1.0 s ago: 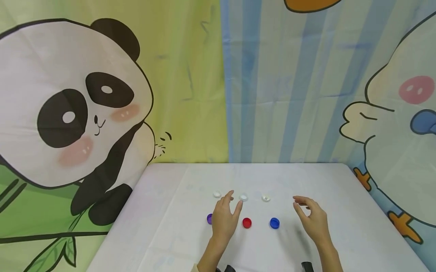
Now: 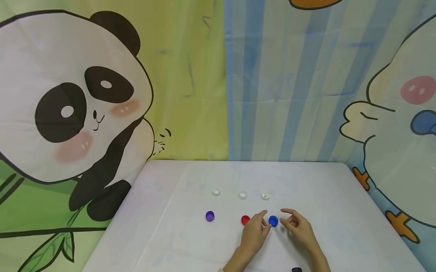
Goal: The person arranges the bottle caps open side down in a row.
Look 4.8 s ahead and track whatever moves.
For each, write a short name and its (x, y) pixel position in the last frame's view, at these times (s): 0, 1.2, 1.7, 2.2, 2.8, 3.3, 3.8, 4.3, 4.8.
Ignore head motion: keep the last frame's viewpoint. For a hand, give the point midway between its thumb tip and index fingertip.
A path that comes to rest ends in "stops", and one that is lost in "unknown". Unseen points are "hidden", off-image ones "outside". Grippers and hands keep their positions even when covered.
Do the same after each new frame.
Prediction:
blue bottle cap: (273, 221) (273, 220) (273, 220) (274, 218) (270, 213) (269, 208) (266, 208) stops
left hand: (268, 219) (270, 220) (271, 220) (271, 219) (267, 214) (266, 209) (262, 209) stops
right hand: (280, 216) (275, 222) (275, 222) (275, 220) (272, 215) (271, 211) (269, 211) stops

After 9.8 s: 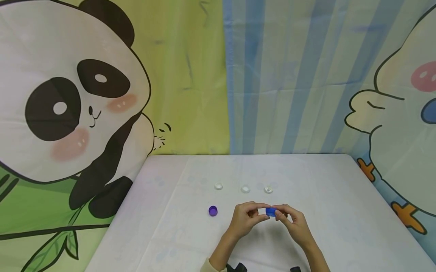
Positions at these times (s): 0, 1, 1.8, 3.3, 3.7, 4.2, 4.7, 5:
left hand: (268, 214) (267, 212) (266, 211) (273, 206) (274, 207) (273, 208) stops

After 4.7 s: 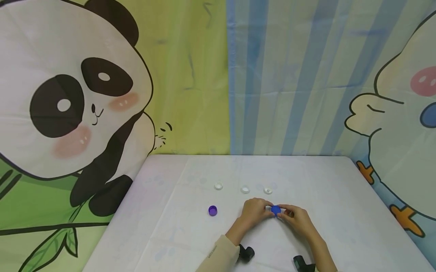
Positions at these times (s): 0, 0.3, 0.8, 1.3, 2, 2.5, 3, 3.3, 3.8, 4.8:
left hand: (273, 211) (273, 212) (274, 212) (274, 212) (267, 204) (253, 193) (247, 199) (246, 204) (247, 213) (246, 215)
right hand: (277, 212) (277, 213) (277, 213) (277, 213) (279, 212) (278, 205) (267, 203) (259, 207) (252, 214) (249, 216)

